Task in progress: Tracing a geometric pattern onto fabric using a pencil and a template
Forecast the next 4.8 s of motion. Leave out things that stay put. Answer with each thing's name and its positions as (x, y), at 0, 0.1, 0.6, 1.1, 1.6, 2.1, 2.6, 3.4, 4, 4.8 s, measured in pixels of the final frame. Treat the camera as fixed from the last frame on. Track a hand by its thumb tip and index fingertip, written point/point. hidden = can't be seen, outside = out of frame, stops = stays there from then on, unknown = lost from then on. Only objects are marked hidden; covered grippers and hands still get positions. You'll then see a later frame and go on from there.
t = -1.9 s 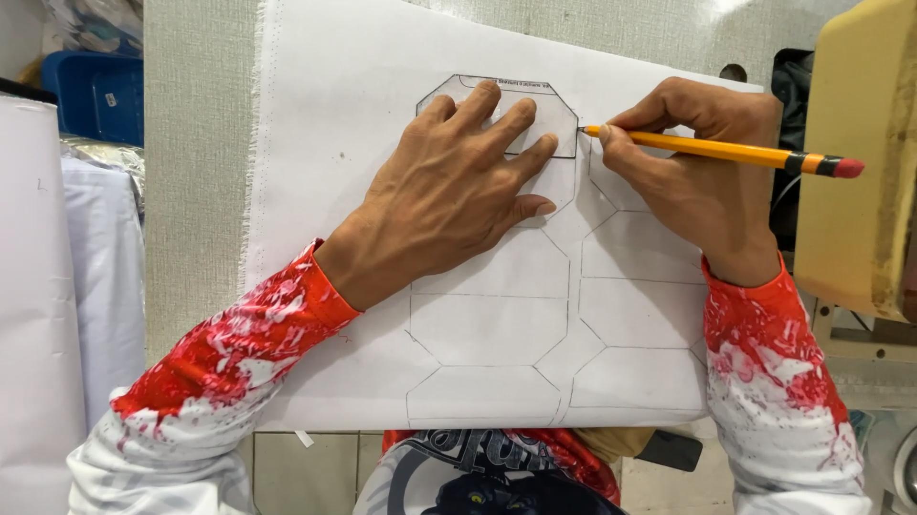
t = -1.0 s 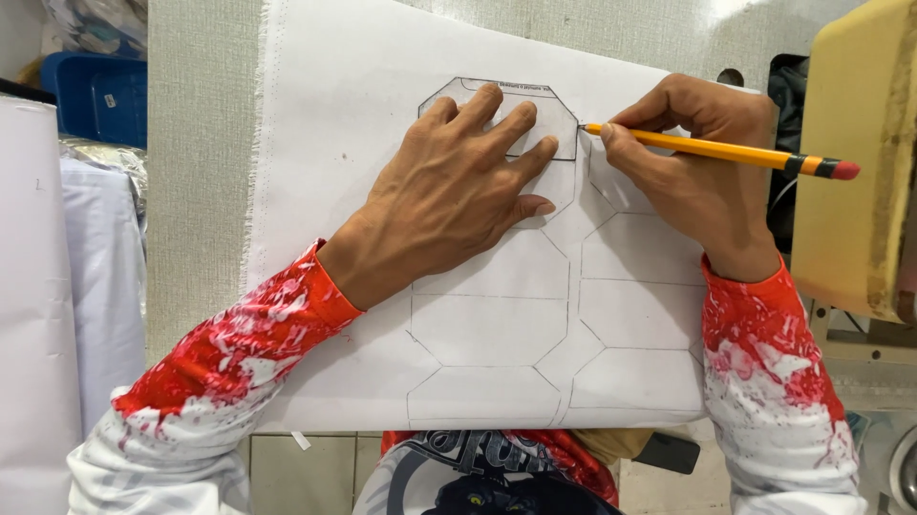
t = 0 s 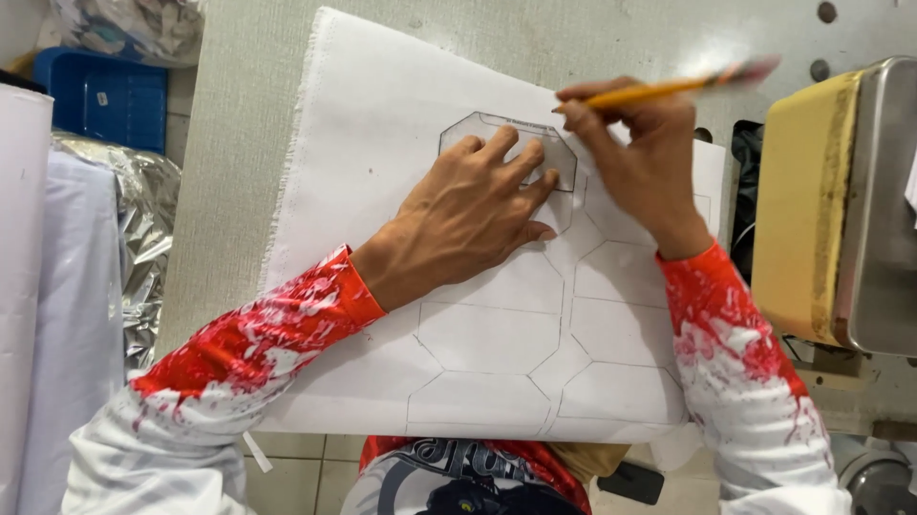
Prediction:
yellow pencil: (663, 90) (669, 54) (583, 68) (595, 81) (654, 59) (665, 51) (580, 161) (539, 189) (485, 203) (401, 75)
left hand: (552, 240)/(545, 173) (548, 241)/(540, 173) (549, 249)/(537, 175) (548, 246)/(534, 178) (546, 247)/(542, 168) (551, 247)/(541, 170) (558, 227)/(541, 183) (470, 146)/(531, 114) (476, 150)/(500, 123) (471, 57)/(466, 45)
right hand: (565, 104)/(562, 97) (558, 92)/(550, 85) (494, 96)/(504, 93) (500, 102)/(513, 103) (563, 107)/(572, 115) (551, 81)/(556, 80) (553, 139)/(528, 125) (519, 161)/(488, 152) (532, 167)/(505, 173) (528, 161)/(468, 165)

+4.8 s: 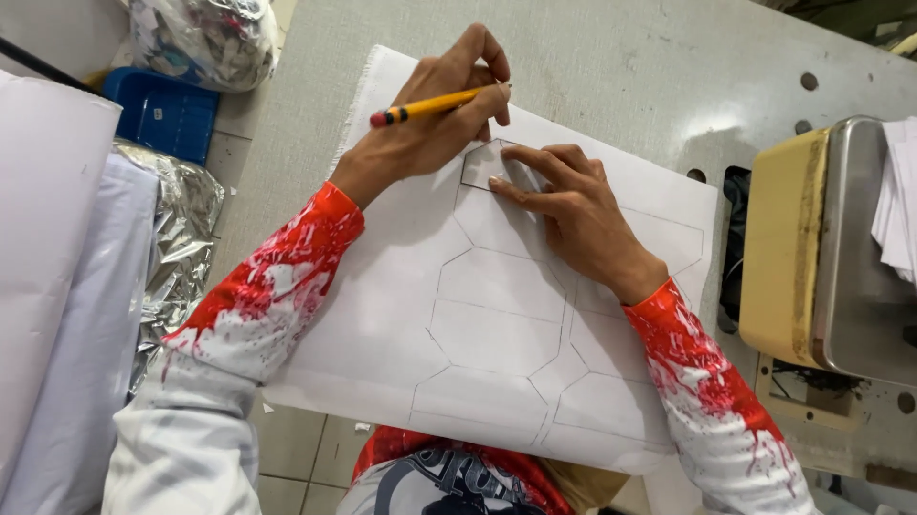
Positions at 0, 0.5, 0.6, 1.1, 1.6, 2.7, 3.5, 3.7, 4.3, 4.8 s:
yellow pencil: (441, 103) (431, 133) (436, 140) (426, 142) (419, 145) (411, 166) (418, 200) (415, 198) (404, 128) outside
clear plastic template: (513, 175) (513, 175) (513, 175) (513, 175) (513, 175) (513, 175) (513, 175) (513, 175) (620, 223) (598, 326)
white fabric sheet with traced pattern: (500, 273) (500, 273) (500, 273) (500, 273) (500, 273) (500, 273) (500, 273) (500, 273) (492, 240) (514, 213)
left hand: (502, 93)/(498, 84) (484, 130)/(485, 141) (490, 136)/(490, 144) (479, 142)/(479, 157) (471, 144)/(469, 164) (462, 165)/(460, 185) (465, 195)/(450, 214) (465, 193)/(454, 207) (465, 132)/(451, 86) (477, 3)/outside
right hand: (542, 189)/(489, 187) (532, 192)/(488, 189) (534, 193)/(490, 191) (534, 196)/(491, 194) (535, 195)/(488, 192) (537, 196)/(490, 193) (536, 196)/(491, 194) (535, 196)/(490, 192) (606, 249)/(603, 197) (568, 353)/(582, 293)

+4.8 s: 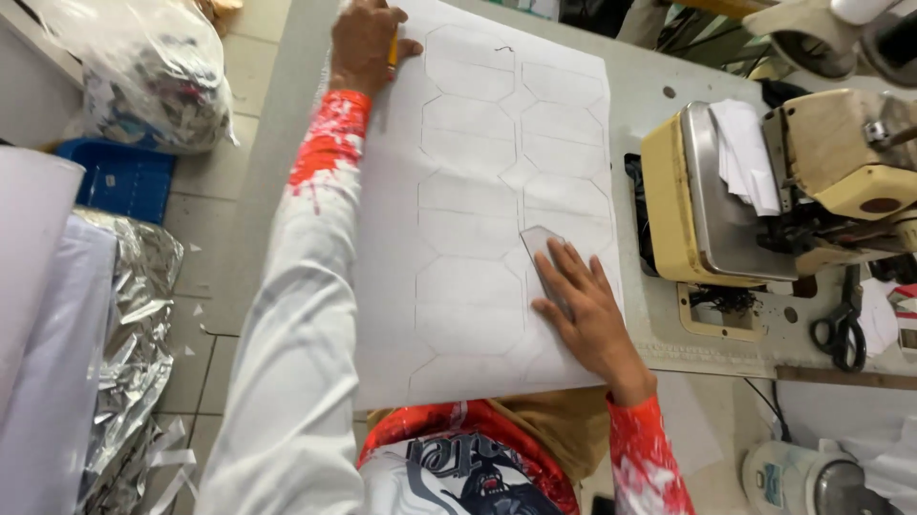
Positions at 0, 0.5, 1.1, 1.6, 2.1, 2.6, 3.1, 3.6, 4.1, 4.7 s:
yellow pencil: (393, 47) (266, 208) (253, 256) (259, 260) (344, 332) (536, 349) (444, 274) (490, 281) (509, 287) (507, 287)
clear plastic template: (553, 270) (557, 159) (553, 124) (520, 158) (530, 198) (542, 233) (569, 298) (568, 311) stops
white fabric sheet with traced pattern: (473, 207) (465, 186) (472, 172) (472, 154) (434, 167) (444, 188) (465, 205) stops
left hand: (420, 51)/(401, 22) (317, 170)/(316, 141) (307, 242)/(266, 203) (294, 234)/(275, 199) (341, 318)/(362, 261) (540, 348)/(546, 284) (473, 276)/(461, 211) (526, 297)/(517, 224) (538, 310)/(547, 242) (535, 310)/(548, 245)
right hand: (535, 302)/(537, 252) (547, 176)/(541, 150) (551, 141)/(538, 118) (521, 202)/(507, 158) (520, 237)/(509, 194) (553, 248)/(524, 236) (582, 309)/(575, 285) (588, 320)/(590, 302) (596, 325)/(602, 300) (602, 324)/(599, 303)

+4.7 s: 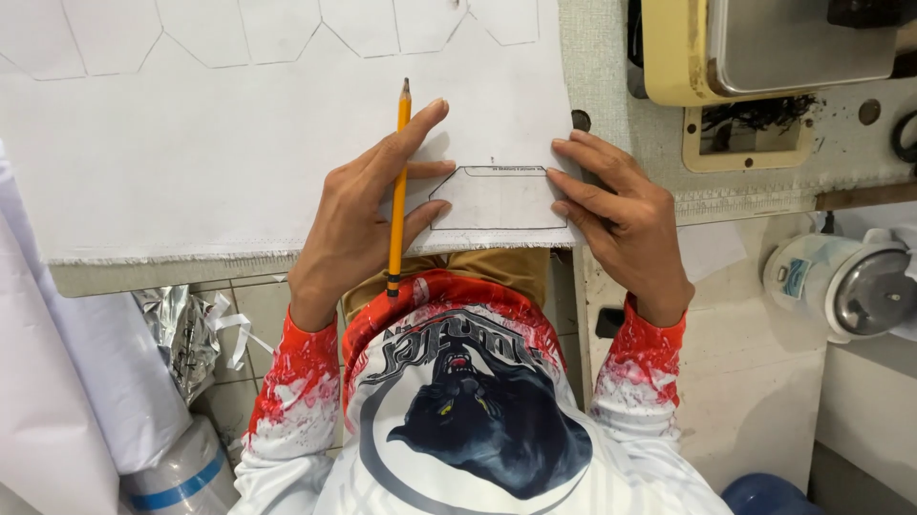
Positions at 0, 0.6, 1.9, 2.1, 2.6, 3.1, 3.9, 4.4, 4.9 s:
yellow pencil: (398, 187) (397, 195) (406, 196) (407, 198) (405, 200) (403, 202) (402, 200) (414, 223) (476, 253)
clear plastic template: (499, 199) (497, 197) (480, 197) stops
left hand: (453, 203)/(440, 116) (451, 199)/(441, 118) (441, 199)/(438, 119) (436, 200)/(438, 118) (445, 200)/(437, 118) (442, 202)/(436, 119) (439, 204)/(438, 119) (438, 206)/(464, 139) (471, 234)/(525, 196)
right hand: (555, 198)/(547, 173) (552, 197)/(545, 173) (538, 199)/(541, 180) (537, 198)/(540, 180) (538, 196)/(540, 181) (538, 196)/(538, 182) (538, 197)/(538, 182) (540, 197)/(539, 176) (540, 201)/(522, 190)

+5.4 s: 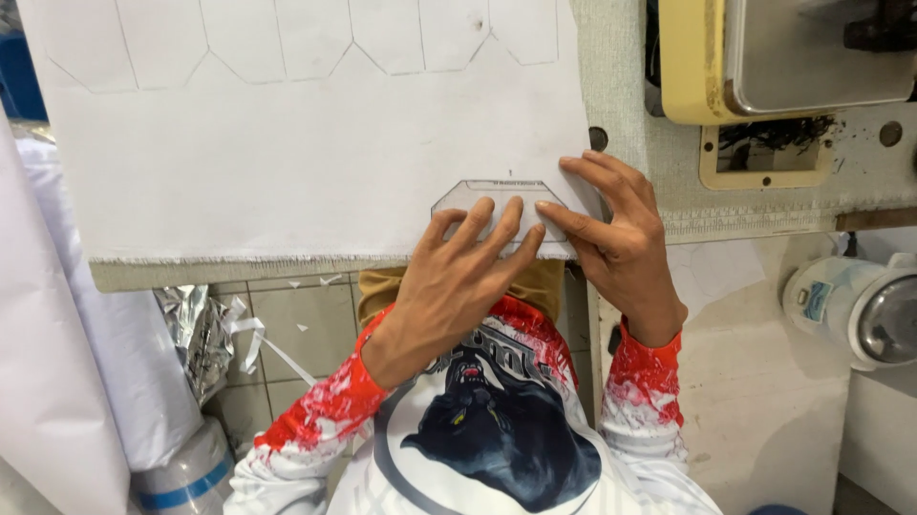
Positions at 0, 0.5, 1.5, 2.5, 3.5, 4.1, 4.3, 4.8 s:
yellow pencil: hidden hidden (588, 267) hidden hidden (532, 283) (544, 299) (674, 290)
clear plastic template: (499, 210) (501, 208) (523, 198) (420, 190) hidden (521, 195) (509, 189) (522, 168)
left hand: (498, 249)/(536, 225) (506, 261)/(539, 224) (555, 223)/(575, 196) (461, 236)/(453, 198) unknown
right hand: (559, 215)/(540, 203) (553, 211)/(546, 200) (568, 321)/(553, 327) (539, 248)/(536, 258) (545, 200)/(546, 206) (535, 275)/(540, 280) (537, 294)/(533, 297) (651, 259)/(652, 248)

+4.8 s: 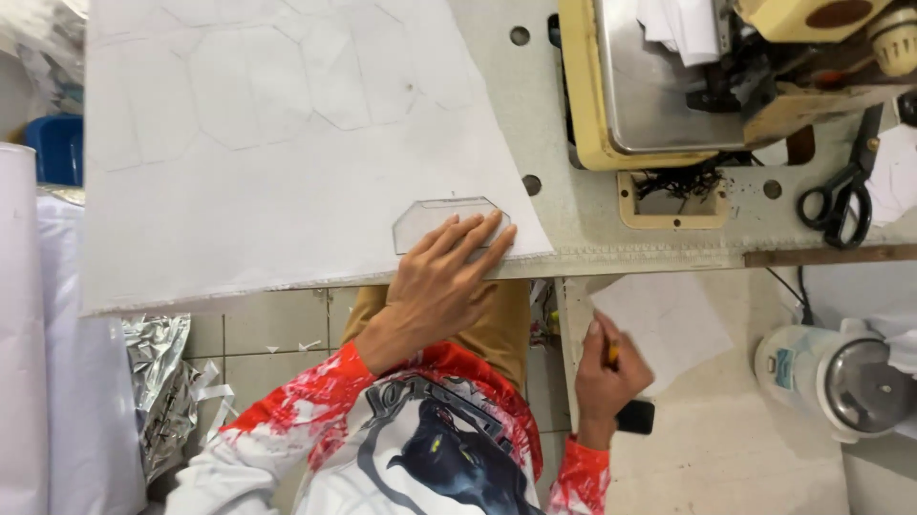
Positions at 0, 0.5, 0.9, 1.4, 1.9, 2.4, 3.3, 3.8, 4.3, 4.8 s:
yellow pencil: (612, 351) (532, 282) (530, 246) (582, 258) (558, 265) (517, 266) (489, 261) stops
clear plastic template: (454, 227) (466, 261) (473, 224) (443, 216) (442, 229) (419, 236) (423, 247) stops
white fabric sheet with traced pattern: (294, 136) (304, 158) (325, 134) (291, 173) stops
left hand: (493, 283)/(513, 228) (399, 208)/(393, 150) unknown
right hand: (587, 321)/(588, 312) (517, 269)/(513, 251) (519, 237)/(519, 219) (564, 242)/(573, 243) (528, 248)/(536, 230) (503, 253)/(503, 233) (479, 251)/(477, 228) (484, 249)/(477, 228) (482, 248)/(476, 227) (474, 247)/(475, 225)

